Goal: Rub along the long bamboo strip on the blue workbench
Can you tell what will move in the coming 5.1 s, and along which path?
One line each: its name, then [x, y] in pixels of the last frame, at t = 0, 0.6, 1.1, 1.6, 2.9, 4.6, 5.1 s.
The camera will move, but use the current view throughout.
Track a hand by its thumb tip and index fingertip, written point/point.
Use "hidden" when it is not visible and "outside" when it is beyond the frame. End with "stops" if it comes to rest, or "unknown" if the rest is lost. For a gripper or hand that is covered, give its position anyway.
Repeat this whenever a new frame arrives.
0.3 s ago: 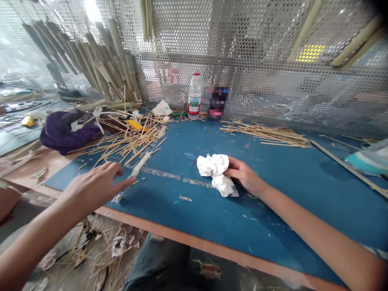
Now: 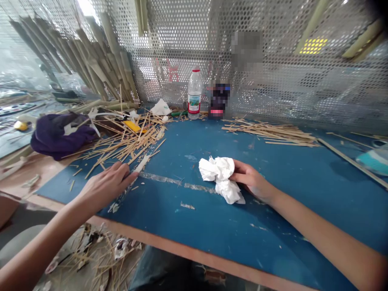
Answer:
left hand: [135, 175]/[127, 178] [138, 174]/[125, 180] [128, 171]/[127, 179] [133, 169]/[129, 174] [137, 169]/[128, 176] unknown

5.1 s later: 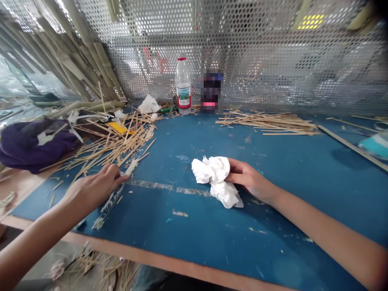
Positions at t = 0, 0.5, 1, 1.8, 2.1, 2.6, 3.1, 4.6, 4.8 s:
left hand: [126, 175]/[115, 179] [131, 164]/[121, 167] [123, 179]/[124, 156] [141, 147]/[142, 142] [116, 149]/[120, 148] unknown

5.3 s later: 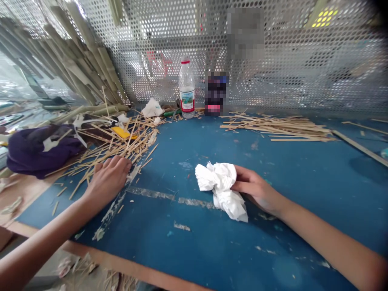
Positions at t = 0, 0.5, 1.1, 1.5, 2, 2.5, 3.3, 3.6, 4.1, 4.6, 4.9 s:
left hand: [129, 165]/[129, 166] [129, 177]/[134, 159] [144, 160]/[141, 143] [135, 169]/[138, 152] [145, 163]/[146, 151] [138, 174]/[134, 168] [140, 165]/[139, 158] [128, 182]/[138, 171] [134, 171]/[131, 172] [140, 163]/[141, 158] [138, 163]/[136, 166]
right hand: [225, 185]/[214, 169] [225, 185]/[214, 171] [226, 183]/[214, 170] [226, 187]/[214, 176] [226, 187]/[214, 176] [226, 187]/[214, 175] [228, 192]/[216, 178] [229, 192]/[216, 178] [227, 188]/[215, 174] [226, 185]/[214, 172] [228, 185]/[217, 172]

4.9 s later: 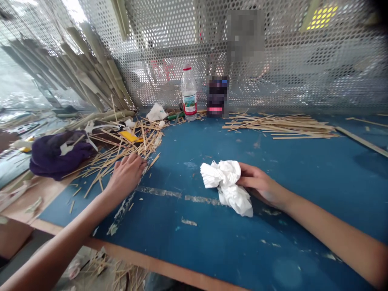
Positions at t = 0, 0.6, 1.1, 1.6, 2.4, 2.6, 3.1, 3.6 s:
left hand: [146, 164]/[144, 166] [147, 166]/[146, 167] [142, 165]/[143, 166] [143, 169]/[137, 171] [133, 159]/[137, 157] [145, 169]/[143, 161] [145, 159]/[144, 158] [144, 161]/[141, 161]
right hand: [231, 181]/[220, 169] [231, 185]/[219, 172] [233, 188]/[220, 176] [231, 185]/[219, 172] [235, 189]/[221, 175] [234, 189]/[221, 174] [232, 185]/[220, 172] [233, 186]/[220, 174]

